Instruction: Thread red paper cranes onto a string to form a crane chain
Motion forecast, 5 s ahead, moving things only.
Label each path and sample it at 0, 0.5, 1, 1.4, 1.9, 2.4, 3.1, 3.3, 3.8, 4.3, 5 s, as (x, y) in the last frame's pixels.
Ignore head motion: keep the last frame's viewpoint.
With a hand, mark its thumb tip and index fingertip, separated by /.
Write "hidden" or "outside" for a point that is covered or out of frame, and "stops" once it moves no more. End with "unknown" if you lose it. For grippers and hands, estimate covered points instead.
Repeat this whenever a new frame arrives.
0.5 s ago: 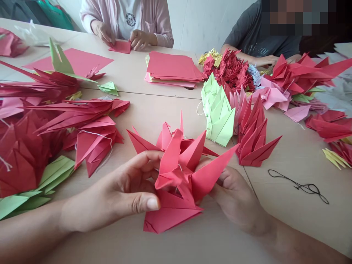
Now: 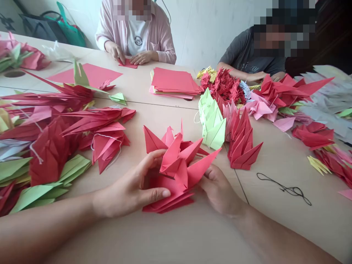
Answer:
string of red paper cranes: (177, 166) (180, 155) (178, 162) (174, 172) (174, 179) (177, 181) (174, 185) (173, 191) (176, 194) (172, 191) (171, 188)
left hand: (170, 191)/(171, 153) (174, 196)/(160, 139) (165, 196)/(165, 154) (158, 192)/(146, 149) (157, 192)/(152, 155) (157, 187)/(155, 188) (154, 200)/(156, 205) (162, 216)/(154, 208) (170, 228)/(177, 212) (166, 219)/(163, 207) (172, 202)/(162, 203)
right hand: (187, 171)/(189, 181) (191, 159)/(191, 160) (189, 166)/(187, 160) (177, 188)/(176, 186) (178, 203)/(174, 194) (181, 191)/(177, 189) (180, 205)/(178, 199) (177, 228)/(176, 202) (176, 227)/(181, 202) (175, 230)/(179, 203) (181, 224)/(175, 220)

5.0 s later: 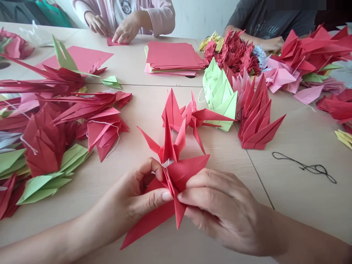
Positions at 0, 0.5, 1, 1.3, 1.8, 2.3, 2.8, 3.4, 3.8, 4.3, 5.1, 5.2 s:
left hand: (175, 187)/(165, 188) (177, 205)/(169, 181) (175, 190)/(162, 190) (176, 192)/(160, 191) (170, 186)/(166, 188) (178, 192)/(159, 195) (177, 192)/(169, 195) (175, 210)/(172, 195) (171, 211)/(171, 196) (183, 197)/(164, 201) (173, 206)/(170, 194) (172, 206)/(170, 194)
right hand: (186, 210)/(179, 205) (183, 221)/(174, 222) (204, 228)/(177, 226) (206, 233)/(173, 226) (181, 206)/(175, 199) (183, 197)/(186, 207) (186, 195)/(191, 208) (185, 197)/(188, 208) (186, 195)/(190, 205) (191, 200)/(195, 216) (186, 195)/(189, 203) (186, 195)/(191, 206)

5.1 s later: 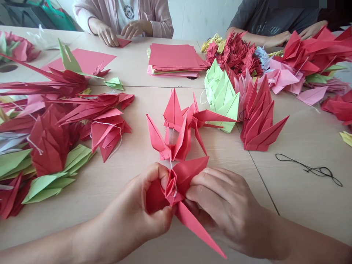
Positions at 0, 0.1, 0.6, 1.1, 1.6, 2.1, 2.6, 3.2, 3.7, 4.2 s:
string of red paper cranes: (175, 175) (175, 175) (176, 175) (177, 177) (177, 174) (173, 165) (174, 166) (172, 165) (174, 173) (175, 177)
left hand: (176, 207)/(172, 195) (174, 207)/(172, 195) (175, 210)/(171, 197) (185, 202)/(169, 202) (180, 182)/(186, 189) (172, 179)/(170, 180) (176, 184)/(171, 183) (177, 181)/(169, 181) (181, 206)/(171, 189) (177, 210)/(173, 191)
right hand: (189, 196)/(191, 205) (189, 196)/(193, 207) (190, 199)/(196, 210) (192, 202)/(197, 213) (196, 197)/(197, 206) (186, 192)/(185, 194) (191, 191)/(189, 202) (193, 202)/(192, 207) (192, 198)/(191, 205) (190, 199)/(196, 212)

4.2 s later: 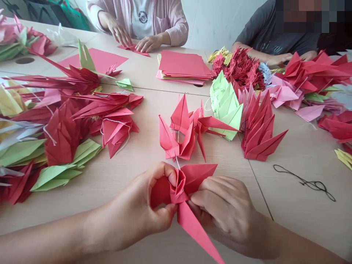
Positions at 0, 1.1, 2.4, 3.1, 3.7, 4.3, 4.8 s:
string of red paper cranes: (180, 177) (180, 187) (188, 154) (180, 157) (180, 159) (180, 160) (180, 164)
left hand: (180, 208)/(178, 190) (174, 216)/(178, 197) (177, 186)/(185, 173) (178, 174)/(168, 179) (181, 182)/(170, 175) (184, 189)/(179, 169) (183, 190)/(174, 178)
right hand: (193, 199)/(198, 212) (195, 191)/(188, 181) (202, 172)/(205, 176) (190, 183)/(183, 186) (191, 188)/(182, 194) (191, 198)/(182, 194) (199, 196)/(195, 194)

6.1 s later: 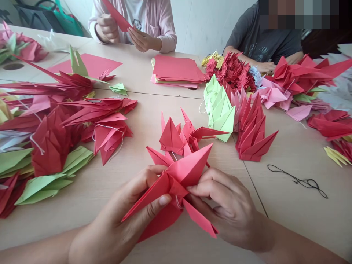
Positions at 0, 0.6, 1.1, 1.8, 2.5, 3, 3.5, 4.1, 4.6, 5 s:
string of red paper cranes: (176, 178) (175, 183) (173, 179) (178, 171) (180, 164) (179, 163) (179, 166) (179, 166) (179, 164) (178, 159)
left hand: (170, 194)/(179, 196) (166, 201)/(165, 212) (169, 209)/(167, 214) (176, 204)/(167, 202) (176, 198)/(172, 186) (175, 197)/(172, 184) (176, 196)/(172, 183) (178, 196)/(174, 184) (178, 200)/(175, 188) (175, 199)/(174, 186)
right hand: (193, 190)/(190, 199) (203, 188)/(203, 165) (201, 175)/(196, 169) (192, 159)/(190, 154) (188, 157)/(188, 147) (187, 157)/(188, 147) (191, 156)/(190, 148) (197, 157)/(190, 149) (191, 155)/(193, 146) (197, 151)/(200, 142)

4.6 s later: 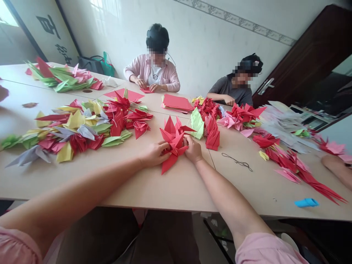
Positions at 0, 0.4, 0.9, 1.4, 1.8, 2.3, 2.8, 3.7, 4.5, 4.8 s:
left hand: (172, 154)/(171, 151) (171, 153)/(171, 150) (169, 151)/(169, 149) (168, 150)/(168, 151) (166, 148)/(163, 151) unknown
right hand: (181, 140)/(182, 137) (184, 139)/(186, 136) (192, 142)/(196, 140) (194, 142)/(197, 141) (191, 143)/(192, 143) (190, 141)/(187, 144) (190, 142)/(188, 144) (191, 145)/(192, 143) (125, 255)/(122, 235) (126, 242)/(127, 238)

